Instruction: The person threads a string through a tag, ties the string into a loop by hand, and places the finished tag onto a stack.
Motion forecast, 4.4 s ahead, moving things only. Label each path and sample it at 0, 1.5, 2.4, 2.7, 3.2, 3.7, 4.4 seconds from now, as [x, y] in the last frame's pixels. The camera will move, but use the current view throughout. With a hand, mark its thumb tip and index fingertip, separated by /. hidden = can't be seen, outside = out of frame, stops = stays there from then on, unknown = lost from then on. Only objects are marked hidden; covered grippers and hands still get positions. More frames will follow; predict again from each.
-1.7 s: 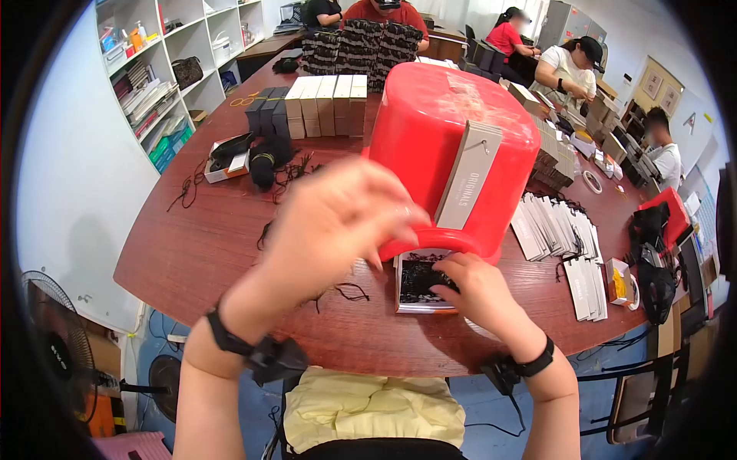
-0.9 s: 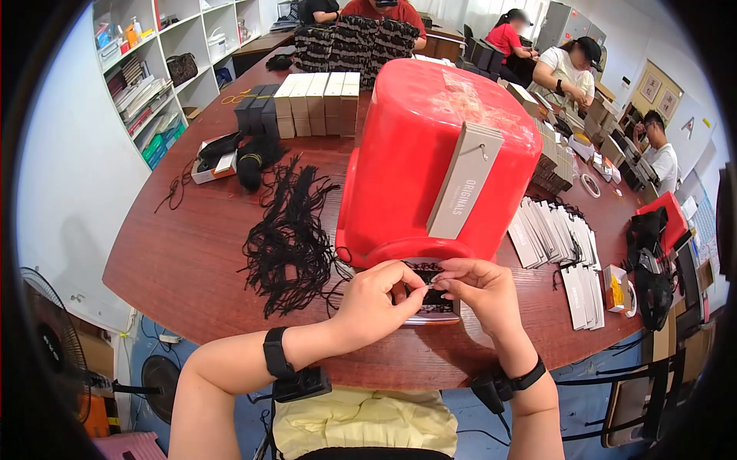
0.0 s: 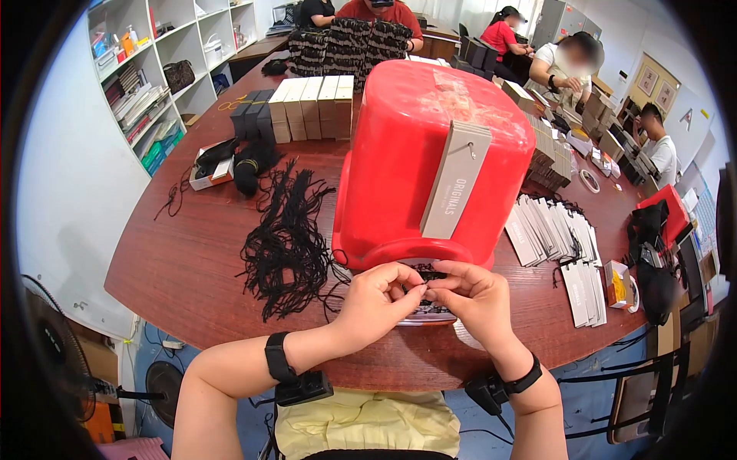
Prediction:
black string: [425, 286] [435, 283] [434, 295] [434, 296] [446, 305] [431, 295] [447, 311]
left hand: [419, 288]/[417, 286] [427, 276]/[435, 275] [429, 305]/[433, 300] [429, 305]/[430, 304] [434, 301]/[436, 303] [424, 302]/[430, 277] [441, 314]/[445, 314]
right hand: [436, 289]/[434, 268] [410, 346]/[419, 340] [443, 302]/[442, 291] [443, 302]/[443, 295] [453, 292]/[452, 291] [447, 289]/[452, 287] [456, 298]/[451, 281]

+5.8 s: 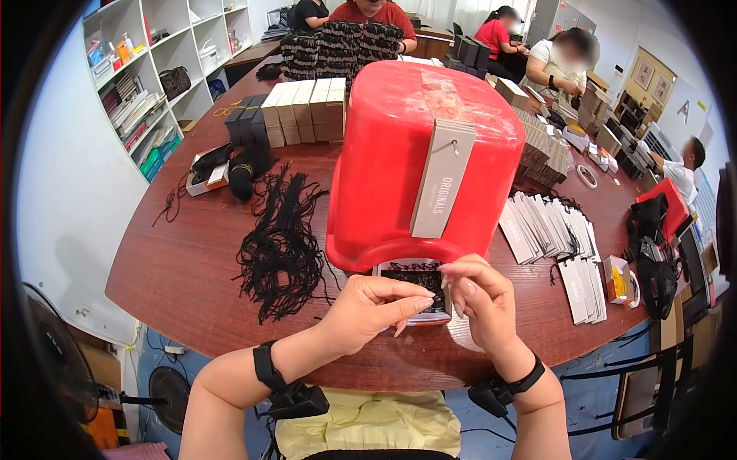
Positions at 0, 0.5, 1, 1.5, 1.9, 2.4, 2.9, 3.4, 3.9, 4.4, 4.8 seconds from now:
black string: [438, 292] [432, 296] [432, 298] [432, 291] [437, 291] [436, 301] [425, 299] [450, 264] [450, 308] [454, 310] [448, 293]
left hand: [422, 301]/[432, 297] [417, 295]/[425, 283] [415, 299]/[424, 286] [416, 299]/[424, 286] [414, 298]/[425, 292] [422, 305]/[434, 295] [416, 296]/[414, 293] [391, 270]/[396, 262] [441, 284]/[453, 302] [444, 295]/[458, 276] [464, 307]/[465, 293]
right hand: [461, 287]/[447, 271] [441, 293]/[430, 291] [435, 298]/[430, 291] [442, 294]/[443, 291] [450, 296]/[453, 291] [440, 306]/[434, 275] [436, 302]/[429, 295] [506, 270]/[499, 265] [469, 340]/[462, 333] [479, 335]/[473, 329] [457, 341]/[466, 246]

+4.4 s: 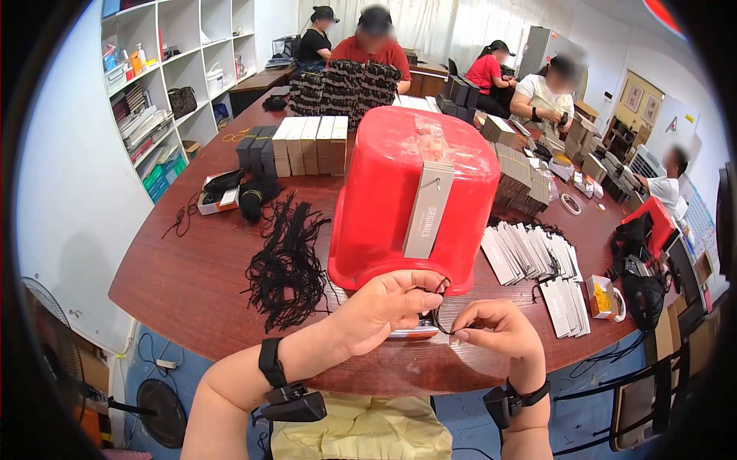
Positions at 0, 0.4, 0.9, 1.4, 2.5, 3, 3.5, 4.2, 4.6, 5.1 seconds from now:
grey ORIGINALS hang tag: [428, 210] [428, 210] [428, 210] [419, 211] [415, 234] [430, 234] [426, 250] [413, 264] [422, 280] [432, 305]
black string: [439, 313] [433, 296] [459, 247] [469, 239] [463, 217] [455, 206] [452, 215] [503, 226] [513, 247] [490, 279]
left hand: [430, 297]/[441, 283] [446, 307]/[447, 297] [440, 240]/[405, 211] [408, 235]/[391, 222] [409, 247]/[419, 205] [410, 257]/[434, 214] [406, 267]/[429, 236] [405, 274]/[424, 237] [416, 286]/[434, 252] [424, 306]/[448, 273]
right hand: [461, 336]/[457, 331] [441, 332]/[446, 258] [460, 255]/[451, 261] [471, 251]/[460, 254] [471, 189]/[450, 198] [472, 187]/[449, 199] [447, 196]/[437, 207] [581, 209]/[573, 228] [561, 257]/[561, 247] [487, 294]/[477, 241]

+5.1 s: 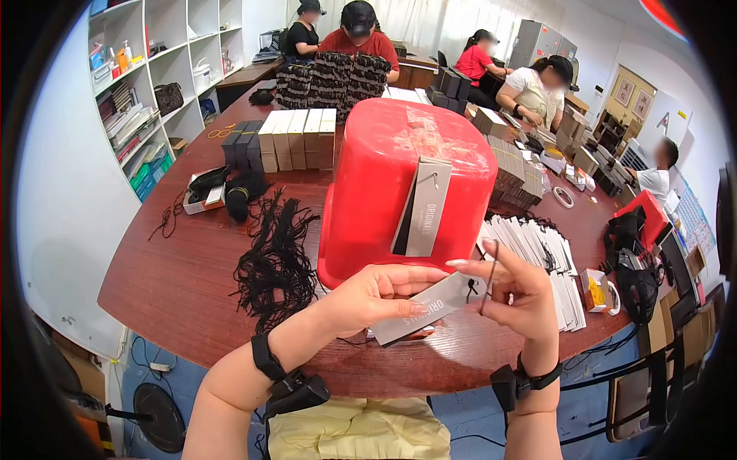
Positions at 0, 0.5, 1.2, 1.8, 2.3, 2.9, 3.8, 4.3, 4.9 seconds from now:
grey ORIGINALS hang tag: [431, 308] [428, 292] [499, 302] [542, 316] [535, 306] stops
black string: [489, 279] [514, 271] [514, 299] [530, 288] stops
black string: [355, 342] [355, 342] [358, 341] [360, 340] [382, 339] [390, 290] [394, 295] stops
left hand: [421, 309]/[445, 273] [417, 299]/[438, 268] [433, 306]/[442, 280] [349, 343]/[351, 331] [377, 344]/[373, 342] [378, 294]/[386, 286] [372, 305]/[382, 293] [375, 306]/[383, 293] [370, 309]/[380, 295]
right hand: [486, 295]/[477, 240] [576, 265]/[584, 267] [504, 311]/[502, 320] [542, 296]/[542, 295] [495, 315]/[495, 314] [402, 315]/[402, 304] [410, 298]/[405, 292] [408, 297]/[405, 289] [407, 298]/[410, 280]

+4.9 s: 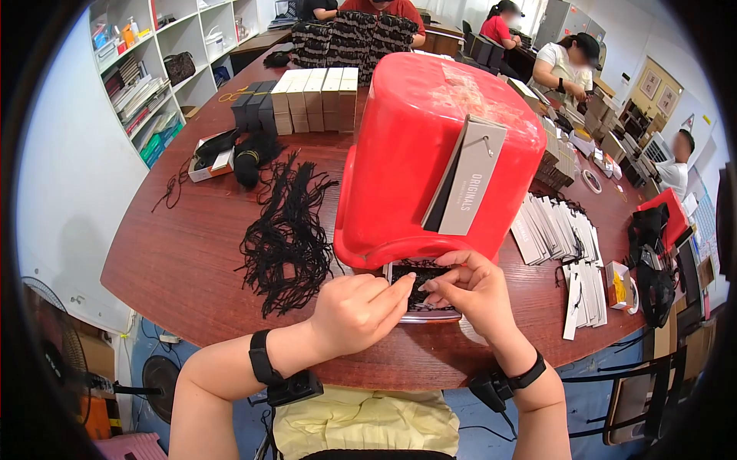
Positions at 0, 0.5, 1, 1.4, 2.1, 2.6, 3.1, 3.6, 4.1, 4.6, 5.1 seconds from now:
black string: [418, 282] [416, 294] [426, 320] [425, 306] [378, 294] [438, 307] [405, 292] [423, 285] [429, 290] [429, 308] [426, 326]
left hand: [394, 294]/[407, 279] [410, 296]/[417, 283] [412, 314]/[429, 309] [417, 297]/[435, 301] [385, 265]/[410, 268] [422, 324]/[436, 326] [398, 274]/[421, 277] [402, 279]/[424, 279] [408, 288]/[424, 287] [419, 331]/[427, 316] [421, 324]/[429, 317]
right hand: [436, 283]/[440, 261] [426, 300]/[433, 266] [418, 329]/[419, 312] [401, 354]/[412, 349] [390, 378]/[370, 337] [444, 300]/[433, 283] [442, 300]/[440, 283] [441, 299]/[439, 283] [446, 298]/[442, 283] [442, 291]/[437, 278] [427, 316]/[415, 311]

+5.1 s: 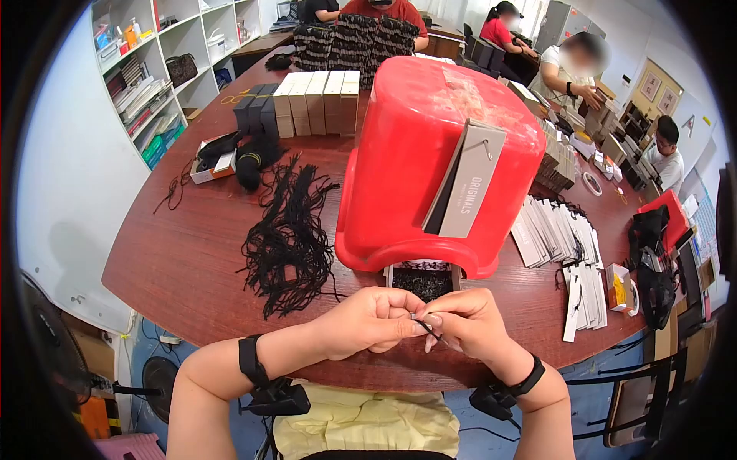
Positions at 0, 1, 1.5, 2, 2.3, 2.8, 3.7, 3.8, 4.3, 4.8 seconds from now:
black string: [426, 328] [407, 313] [420, 307] [429, 305] [431, 307] [425, 299] [424, 298] [420, 297] [414, 296] [430, 293]
left hand: [421, 325]/[429, 318] [417, 320]/[418, 309] [419, 310]/[423, 302] [414, 302]/[428, 297] [413, 306]/[427, 300] [409, 299]/[417, 286] [409, 297]/[412, 291] [402, 289]/[407, 288] [387, 278]/[391, 279] [397, 293]/[393, 294]
right hand: [427, 318]/[415, 313] [432, 312]/[441, 292] [430, 311]/[433, 302] [436, 316]/[434, 295] [438, 286]/[424, 284] [432, 298]/[421, 293] [435, 305]/[434, 308] [434, 309]/[435, 312] [433, 309]/[436, 311] [447, 292]/[453, 295]

